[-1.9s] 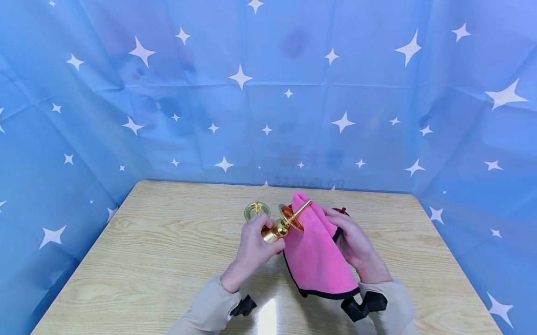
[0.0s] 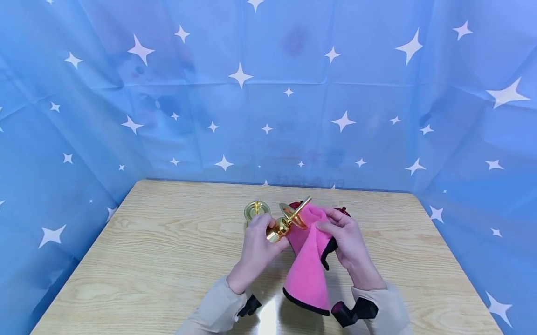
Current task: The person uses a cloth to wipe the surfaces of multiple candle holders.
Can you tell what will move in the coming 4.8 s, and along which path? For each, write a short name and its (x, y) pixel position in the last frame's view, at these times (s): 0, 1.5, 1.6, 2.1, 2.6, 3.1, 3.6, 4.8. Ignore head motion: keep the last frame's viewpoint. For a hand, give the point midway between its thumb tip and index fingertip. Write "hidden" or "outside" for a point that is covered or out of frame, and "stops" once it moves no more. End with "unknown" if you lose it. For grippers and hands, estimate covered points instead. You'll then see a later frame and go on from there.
pink cloth with black trim: (310, 260) (304, 258) (303, 259) (294, 252) (299, 256) (303, 256) (314, 245) (308, 264)
right hand: (322, 217) (329, 212) (325, 215) (307, 223) (316, 224) (319, 226) (330, 216) (321, 223)

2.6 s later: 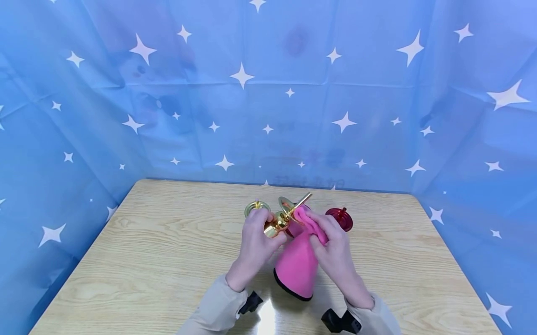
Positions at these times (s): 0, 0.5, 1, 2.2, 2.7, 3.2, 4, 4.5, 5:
gold candle holder: (284, 219) (287, 222) (292, 230) (287, 223) (285, 222) (290, 218) (298, 212) (300, 211) (299, 207)
pink cloth with black trim: (300, 256) (304, 257) (315, 245) (309, 264) (311, 258) (305, 262) (309, 262) (312, 262) (306, 259)
left hand: (285, 229) (286, 231) (292, 239) (288, 232) (287, 233) (292, 230) (300, 227) (301, 227) (295, 222)
right hand: (317, 224) (321, 226) (331, 216) (323, 224) (326, 225) (321, 224) (323, 221) stops

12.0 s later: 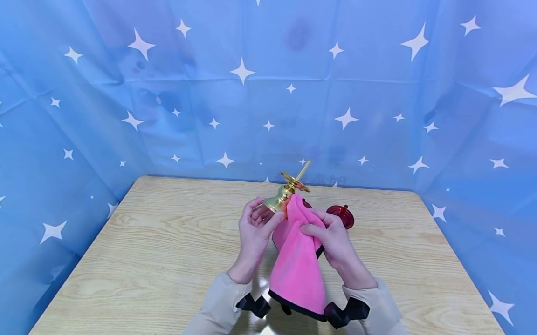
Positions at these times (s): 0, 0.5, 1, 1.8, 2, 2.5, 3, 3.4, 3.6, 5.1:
gold candle holder: (286, 192) (284, 194) (287, 196) (282, 205) (281, 206) (271, 208) (243, 205) (228, 208) (226, 209) (216, 209)
pink cloth with black trim: (298, 260) (296, 258) (295, 256) (295, 262) (294, 262) (296, 259) (317, 258) (340, 266) (349, 270) hidden
left hand: (281, 207) (280, 209) (283, 212) (286, 216) (286, 216) (279, 215) (255, 209) (240, 210) (237, 211) (228, 212)
right hand: (306, 218) (306, 218) (311, 213) (307, 219) (306, 220) (309, 220) (337, 223) (363, 231) (376, 236) unknown

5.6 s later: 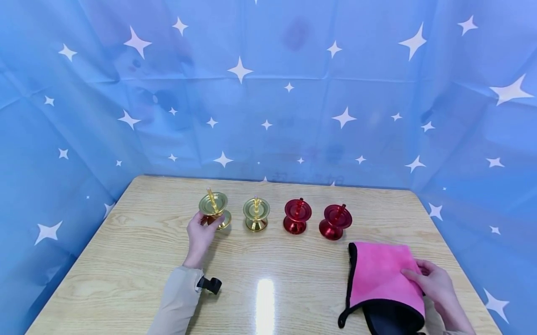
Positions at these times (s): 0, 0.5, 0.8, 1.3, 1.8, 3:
left hand: (225, 214) (227, 215) (228, 217) (228, 219) (226, 220) (222, 235)

